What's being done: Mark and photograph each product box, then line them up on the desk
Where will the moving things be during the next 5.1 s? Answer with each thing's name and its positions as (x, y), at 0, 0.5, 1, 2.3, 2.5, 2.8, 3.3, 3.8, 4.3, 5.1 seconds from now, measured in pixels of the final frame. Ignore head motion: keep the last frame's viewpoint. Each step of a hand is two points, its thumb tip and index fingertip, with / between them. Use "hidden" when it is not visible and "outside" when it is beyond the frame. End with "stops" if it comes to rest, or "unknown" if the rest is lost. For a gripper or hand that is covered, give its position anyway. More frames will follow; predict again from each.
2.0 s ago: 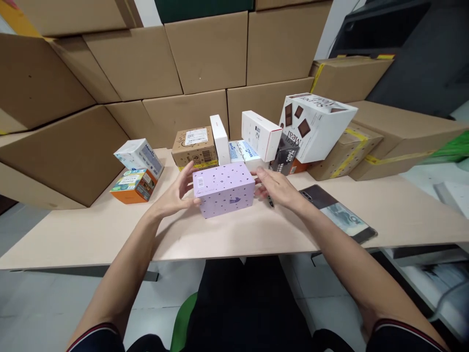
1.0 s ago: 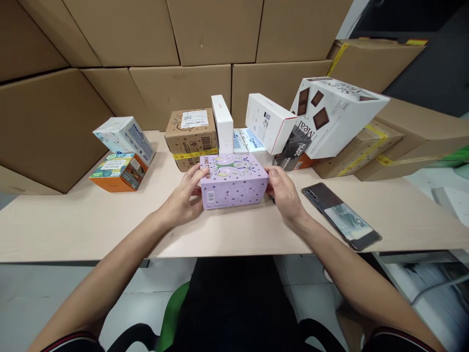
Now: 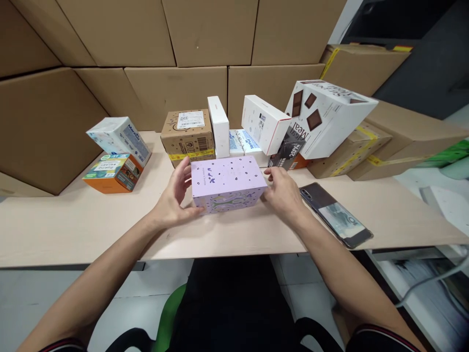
purple patterned box: (228, 183) (228, 188) (229, 189) (229, 189) (228, 188) (223, 183) (222, 182) (221, 183) (221, 183) (204, 185)
black pen: (270, 183) (271, 174) (294, 144) (299, 147) (309, 150) (268, 187) (265, 190) stops
smartphone in clear case: (336, 214) (336, 214) (336, 214) (336, 214) (336, 214) (336, 214) (336, 214) (321, 204) (298, 209) (239, 190)
left hand: (206, 212)/(189, 156) (203, 214)/(200, 168) (207, 212)/(204, 175) (206, 209)/(205, 176) (206, 207)/(205, 175) (204, 202)/(199, 171) stops
right hand: (259, 180)/(261, 176) (268, 166)/(275, 174) (263, 143)/(269, 148) (273, 145)/(268, 156) (285, 155)/(282, 168) (261, 191)/(270, 192) (281, 194)/(293, 188) (315, 212)/(328, 195) (310, 185)/(266, 178) (257, 168)/(220, 168)

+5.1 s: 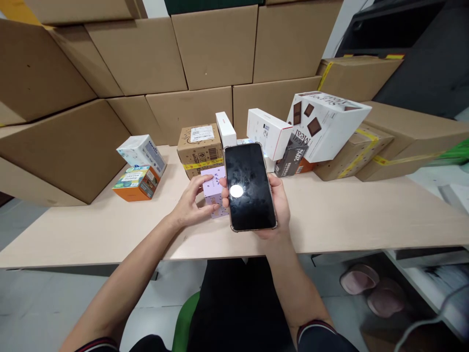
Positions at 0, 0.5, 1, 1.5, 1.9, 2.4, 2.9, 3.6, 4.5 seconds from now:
purple patterned box: (217, 190) (215, 190) (216, 190) (217, 192) (228, 191) (156, 238) (147, 188) (159, 167) (159, 167)
brown printed box with yellow tape: (200, 149) (200, 149) (200, 149) (200, 149) (200, 149) (200, 149) (200, 149) (200, 150) (200, 176)
smartphone in clear case: (250, 187) (248, 186) (249, 186) (256, 189) (334, 206) (330, 201) (328, 201) (345, 213) (345, 213)
left hand: (217, 207)/(212, 178) (217, 207)/(212, 178) (217, 207)/(212, 177) (217, 206)/(212, 178) (217, 207)/(213, 178) (177, 232)/(163, 199) (169, 196)/(140, 180) (207, 166)/(198, 144) (168, 189)/(163, 172)
right hand: (264, 172)/(231, 173) (265, 172)/(232, 168) (265, 172)/(229, 169) (270, 173)/(236, 169) (326, 197)/(325, 182) (325, 206)/(332, 197) (322, 206)/(330, 199) (291, 206)/(285, 203) (223, 204)/(229, 173)

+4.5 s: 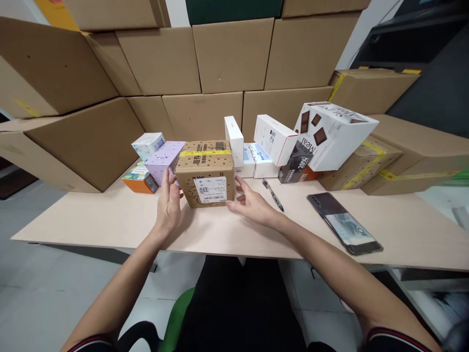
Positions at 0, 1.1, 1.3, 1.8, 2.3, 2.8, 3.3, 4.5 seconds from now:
brown printed box with yellow tape: (206, 174) (209, 197) (233, 195) (232, 182) (226, 197) (237, 193) (237, 186) (234, 182)
black pen: (273, 195) hidden hidden hidden hidden hidden (281, 180) (287, 158)
left hand: (175, 184)/(172, 168) (162, 188)/(179, 183) (195, 183)/(201, 185) (195, 161)/(209, 168) (189, 173)/(198, 163) (201, 194)/(205, 175) (255, 217)/(258, 201) (251, 201)/(255, 196)
right hand: (225, 203)/(233, 174) (242, 209)/(250, 182) (256, 203)/(267, 173) (259, 212)/(265, 193) (260, 214)/(259, 206) (272, 194)/(269, 188) (282, 189)/(286, 192) (260, 176)/(261, 177)

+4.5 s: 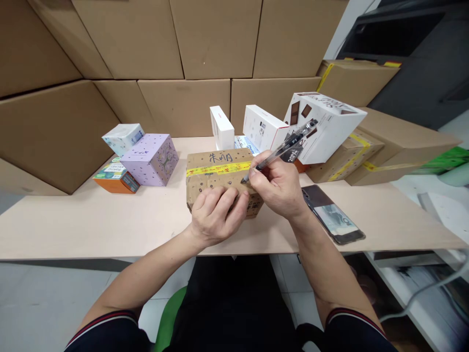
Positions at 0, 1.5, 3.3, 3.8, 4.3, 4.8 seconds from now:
brown printed box with yellow tape: (223, 181) (224, 183) hidden hidden (213, 181) (218, 192)
black pen: (279, 152) (271, 191) stops
smartphone in clear case: (332, 213) (321, 206) (243, 221) (244, 220) (269, 215) (333, 202)
right hand: (251, 172)/(252, 173) (306, 211)/(327, 197) (259, 190)/(211, 188) (258, 190)/(211, 190) (281, 190)/(236, 187) (328, 209)/(336, 194)

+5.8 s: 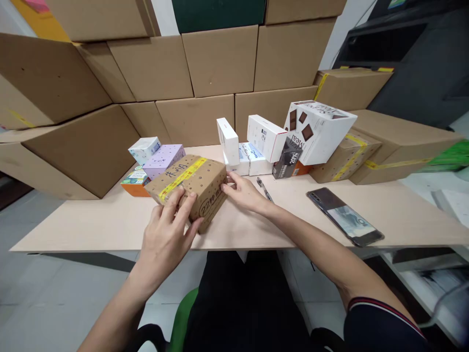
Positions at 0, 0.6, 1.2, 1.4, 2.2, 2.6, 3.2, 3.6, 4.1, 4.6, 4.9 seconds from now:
brown printed box with yellow tape: (187, 189) (200, 158) stops
white power bank box: (228, 142) (228, 142) (232, 135) (231, 148) (231, 187) (230, 188) (230, 186) (229, 190) (231, 194) stops
black pen: (265, 190) (265, 190) (265, 190) (265, 190) (265, 190) (265, 190) (265, 190) (265, 190) (267, 187) (269, 185) (288, 172)
left hand: (195, 217)/(197, 193) (212, 172)/(211, 153) (234, 149)/(232, 135) (216, 159)/(211, 140) (209, 192)/(206, 172) (208, 195)/(206, 179) (207, 193)/(208, 182) (205, 184)/(205, 184) (206, 202)/(209, 175) (206, 204)/(210, 178) (206, 205)/(210, 183)
right hand: (223, 186)/(218, 176) (220, 205)/(213, 198) (227, 199)/(225, 205) (247, 190)/(246, 197) (262, 169)/(257, 180) (263, 175)/(260, 186) (261, 178)/(255, 182) (257, 185)/(254, 186) (261, 186)/(257, 178) (270, 191)/(276, 195) (272, 174)/(281, 176)

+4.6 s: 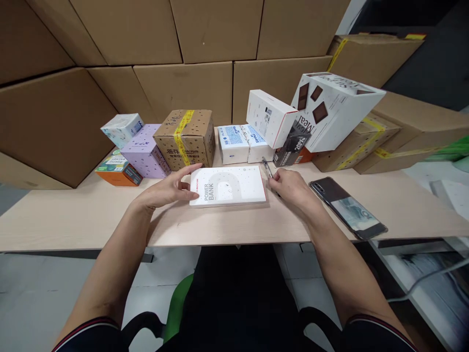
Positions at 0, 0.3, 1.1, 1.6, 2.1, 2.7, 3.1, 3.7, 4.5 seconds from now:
white power bank box: (228, 186) (228, 188) (227, 188) (227, 189) (228, 188) (228, 187) (228, 186) (229, 186) (213, 188)
black pen: (270, 174) (296, 160) (271, 171) (272, 170) (277, 179) stops
smartphone in clear case: (347, 207) (347, 207) (347, 207) (347, 207) (347, 207) (347, 207) (335, 198) (308, 197) (249, 204)
left hand: (198, 196)/(202, 165) (198, 196)/(203, 170) (204, 195)/(201, 172) (204, 195)/(201, 172) (204, 201)/(206, 170) (204, 207)/(209, 171) stops
right hand: (269, 180)/(276, 185) (274, 162)/(284, 164) (253, 180)/(253, 183) (251, 180)/(253, 184) (269, 185)/(275, 188) (284, 179)/(291, 174) (328, 205)/(341, 192) (330, 187)/(290, 180) (260, 188)/(232, 188)

